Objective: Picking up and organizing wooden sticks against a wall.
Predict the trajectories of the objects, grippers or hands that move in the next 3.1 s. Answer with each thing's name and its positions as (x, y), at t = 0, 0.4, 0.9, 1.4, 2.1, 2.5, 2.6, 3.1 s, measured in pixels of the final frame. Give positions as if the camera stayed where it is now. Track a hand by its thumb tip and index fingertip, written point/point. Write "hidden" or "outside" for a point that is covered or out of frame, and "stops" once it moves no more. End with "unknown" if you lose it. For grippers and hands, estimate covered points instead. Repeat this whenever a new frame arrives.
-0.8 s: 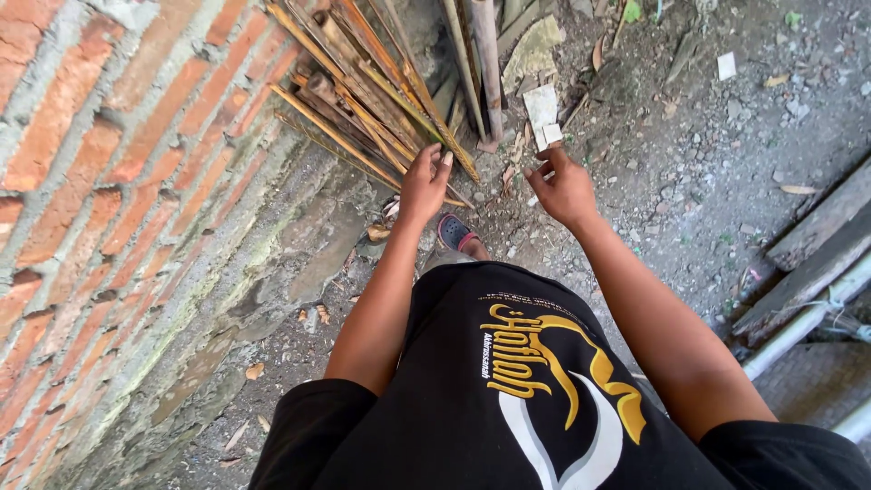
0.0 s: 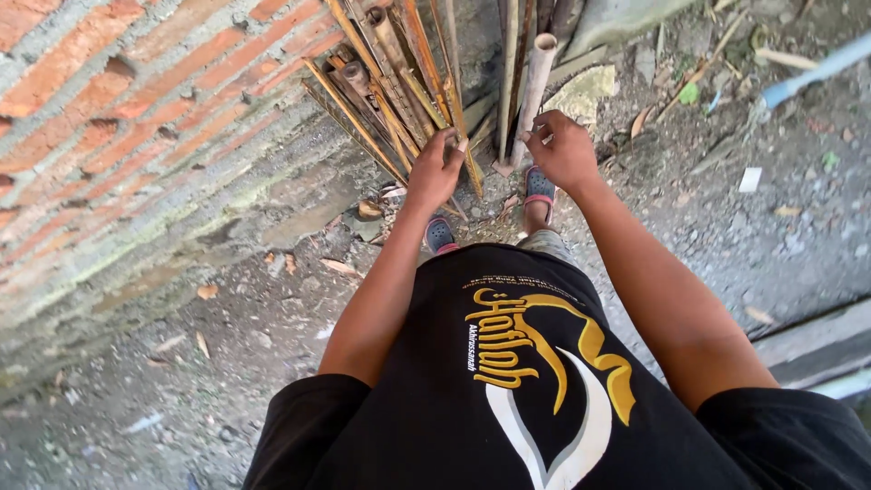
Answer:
thick gray-brown bamboo pole: (525, 57) (525, 57) (525, 57) (525, 57) (506, 18) outside outside outside
left hand: (465, 144)/(452, 128) (507, 93)/(489, 78) (524, 53)/(503, 44) (515, 52)/(495, 45) (510, 73)/(489, 72) (518, 75)/(495, 71) (525, 73)/(500, 66) (536, 97)/(498, 81)
right hand: (526, 134)/(539, 121) (566, 54)/(573, 40) (531, 10)/outside (505, 0)/outside (507, 10)/(516, 1) outside outside outside

